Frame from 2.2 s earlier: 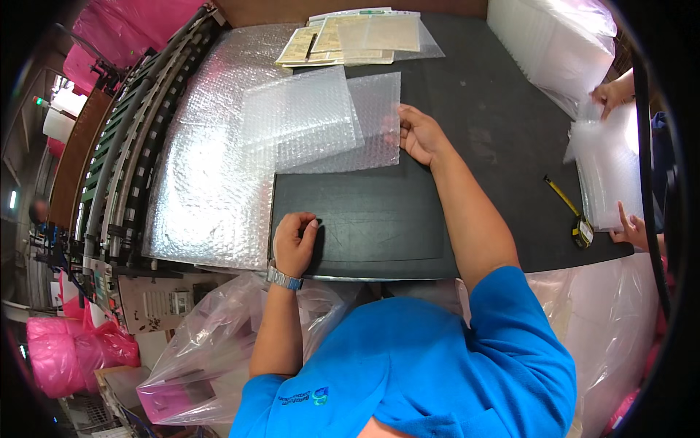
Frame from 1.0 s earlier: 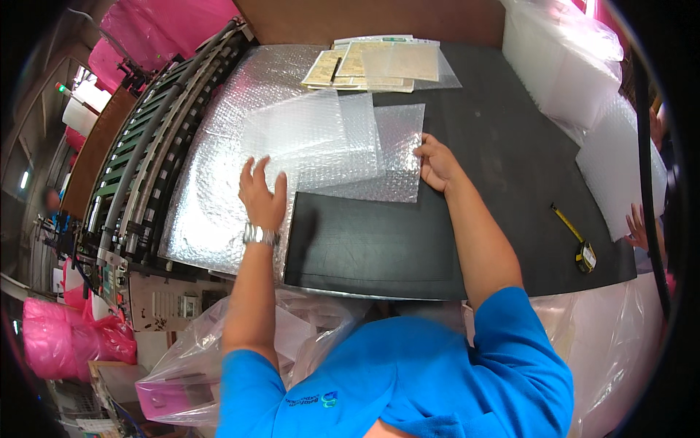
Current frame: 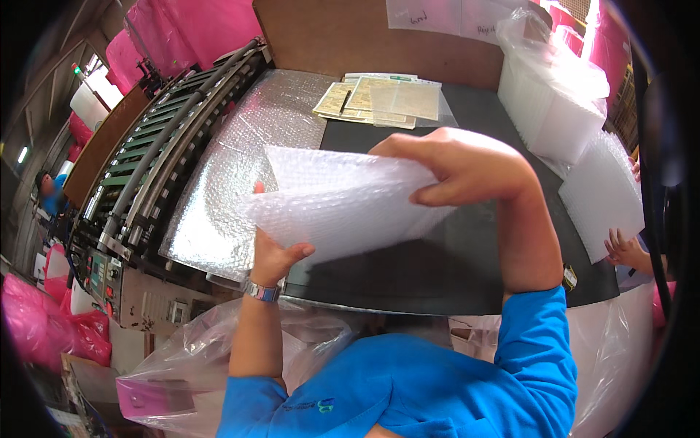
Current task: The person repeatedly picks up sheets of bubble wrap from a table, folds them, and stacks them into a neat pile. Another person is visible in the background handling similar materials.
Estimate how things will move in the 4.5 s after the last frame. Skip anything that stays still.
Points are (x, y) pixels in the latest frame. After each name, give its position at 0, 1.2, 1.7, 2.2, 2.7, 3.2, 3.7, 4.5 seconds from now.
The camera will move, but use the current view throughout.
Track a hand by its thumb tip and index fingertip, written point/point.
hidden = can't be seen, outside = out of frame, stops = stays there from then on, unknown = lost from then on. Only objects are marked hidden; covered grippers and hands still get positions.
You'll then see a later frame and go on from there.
stack of clear bubble wrap sheets: (345, 205) (238, 189) (244, 200) (257, 216) (216, 226) (238, 216) (491, 128) (508, 169)
left hand: (314, 248)/(264, 187) (239, 257)/(212, 251) (239, 268)/(212, 263) (240, 283)/(218, 274) (206, 273)/(221, 256) (228, 258)/(242, 243) (318, 275)/(308, 257) (329, 268)/(327, 261)
right hand: (423, 200)/(380, 159) (392, 227)/(389, 201) (393, 225)/(389, 204) (393, 225)/(390, 205) (393, 225)/(390, 206) (385, 220)/(376, 199) (515, 162)/(516, 154) (334, 198)/(337, 172)

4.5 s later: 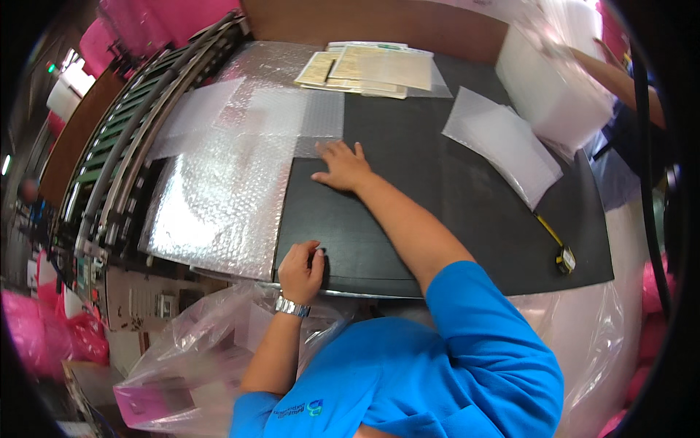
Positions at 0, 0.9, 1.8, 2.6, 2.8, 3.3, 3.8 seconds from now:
stack of clear bubble wrap sheets: (295, 123) (351, 152) (349, 172) (353, 156) (352, 156) (353, 157) (362, 153)
left hand: (318, 252)/(315, 245) (298, 199)/(286, 182) (288, 197)/(265, 177) (234, 175)/(225, 165) (231, 176)/(206, 168) (268, 181)/(262, 162) (336, 197)/(330, 173)
right hand: (318, 175)/(320, 147) (361, 179)/(378, 149) (388, 163)/(385, 148) (402, 157)/(399, 145) (403, 157)/(398, 144) (400, 158)/(397, 145) (392, 161)/(399, 145)

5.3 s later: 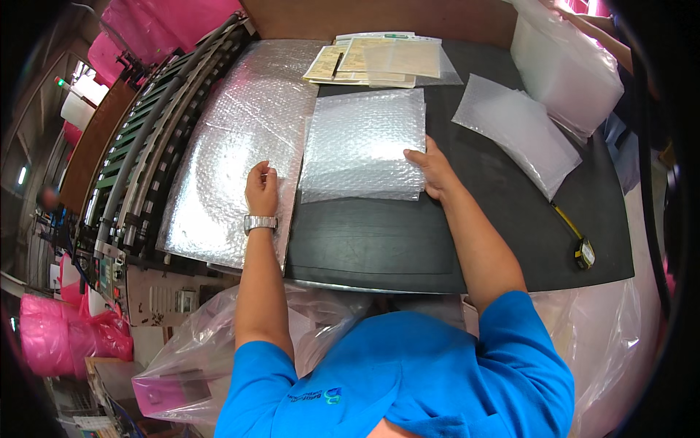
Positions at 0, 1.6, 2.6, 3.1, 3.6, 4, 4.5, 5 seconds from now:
stack of clear bubble wrap sheets: (364, 146) (352, 147) (350, 169) (327, 157) (203, 166) (203, 170) (218, 186) (220, 184)
left hand: (271, 170)/(267, 163) (341, 196)/(342, 178) (309, 216)/(287, 186) (308, 211)/(281, 195) (218, 234)/(186, 240) (214, 241)/(187, 245) (208, 232)/(232, 212) (209, 225)/(227, 207)
right hand: (404, 153)/(413, 135) (401, 151)/(404, 137) (454, 161)/(451, 82) (409, 177)/(408, 135) (390, 199)/(387, 171) (393, 199)/(388, 174) (394, 198)/(388, 173) (388, 199)/(385, 171)

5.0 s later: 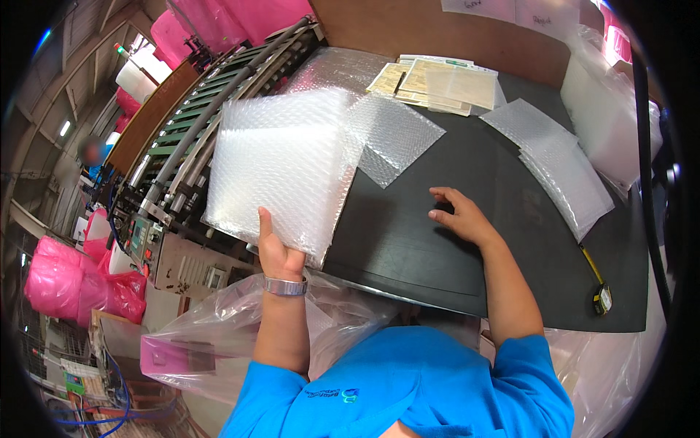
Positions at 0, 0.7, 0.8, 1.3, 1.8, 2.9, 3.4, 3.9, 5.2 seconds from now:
stack of clear bubble wrap sheets: (279, 173) (351, 186) (351, 188) (348, 193) (371, 195) (359, 194) (369, 204) (462, 130) (565, 159)
single bubble wrap sheet: hidden hidden hidden hidden hidden hidden hidden (289, 341) (295, 312)
large clear plastic bag: (230, 337) (230, 337) (230, 337) (230, 337) (230, 337) (230, 337) (230, 337) (230, 337) (273, 323)
left hand: (262, 207)/(281, 195) (332, 243)/(307, 226) (332, 246)/(307, 228) (302, 266)/(289, 231) (335, 268)/(314, 246) (303, 254)/(288, 229) (281, 252)/(291, 228) (258, 342)/(270, 336) (349, 330)/(358, 323)
right hand: (432, 217)/(433, 191) (408, 162)/(409, 123) (404, 160)/(405, 127) (406, 157)/(411, 131) (431, 163)/(437, 150) (429, 177)/(427, 154) (425, 187)/(422, 170) (485, 157)/(476, 147) (599, 172)/(621, 185)

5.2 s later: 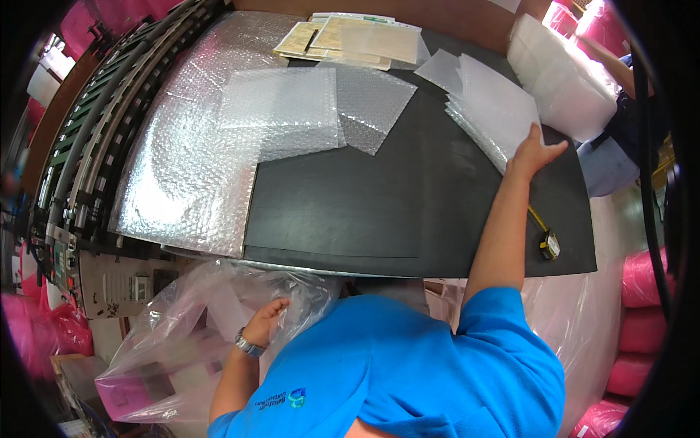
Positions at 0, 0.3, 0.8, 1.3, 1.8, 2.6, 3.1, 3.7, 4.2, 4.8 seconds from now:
stack of clear bubble wrap sheets: (323, 109) (323, 109) (312, 138) (333, 190) (312, 129) (320, 152) (311, 142) (190, 131) (301, 129) (296, 147)
large clear plastic bag: (208, 334) (201, 341) (191, 343) (177, 360) stops
left hand: (288, 314)/(295, 303) (320, 302)/(327, 290) (324, 349)/(338, 321) (289, 225)/(256, 187) (242, 204)/(203, 170) (271, 203)/(251, 183) (268, 199)/(237, 176) (182, 209)/(156, 208) (261, 207)/(246, 189) (265, 207)/(235, 182)
right hand: (536, 125)/(561, 138) (354, 117)/(375, 84) (321, 187)/(323, 147) (369, 169)/(389, 130) (384, 178)/(392, 100) (376, 167)/(376, 135) (373, 156)/(381, 124) (368, 157)/(370, 133) (347, 183)/(331, 155) (365, 163)/(363, 134)

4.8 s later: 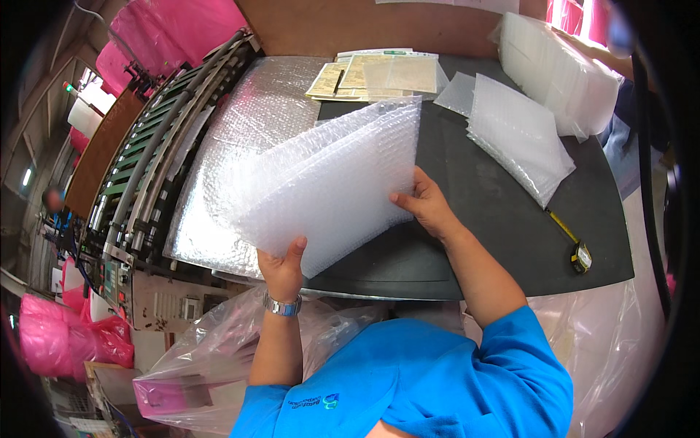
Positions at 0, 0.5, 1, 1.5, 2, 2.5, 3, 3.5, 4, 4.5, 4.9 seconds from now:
stack of clear bubble wrap sheets: (328, 186) (327, 189) (320, 190) (317, 217) (316, 213) (316, 205) (287, 180) (251, 186) (247, 179) (312, 199) (458, 83)
left hand: (304, 238)/(278, 217) (303, 244)/(274, 224) (299, 244)/(266, 226) (303, 252)/(284, 238) (304, 252)/(286, 239) (301, 253)/(279, 235) (258, 238)/(250, 226) (228, 241)/(248, 222) (231, 241)/(255, 221) (270, 249)/(288, 232) outside
right hand: (391, 196)/(389, 170) (387, 197)/(386, 178) (401, 179)/(411, 147) (366, 173)/(371, 163) (347, 160)/(354, 153) (342, 145)/(346, 130) (441, 94)/(426, 111) (384, 186)/(387, 193) (375, 199)/(373, 208) (354, 223)/(353, 187) (497, 123)/(497, 114)

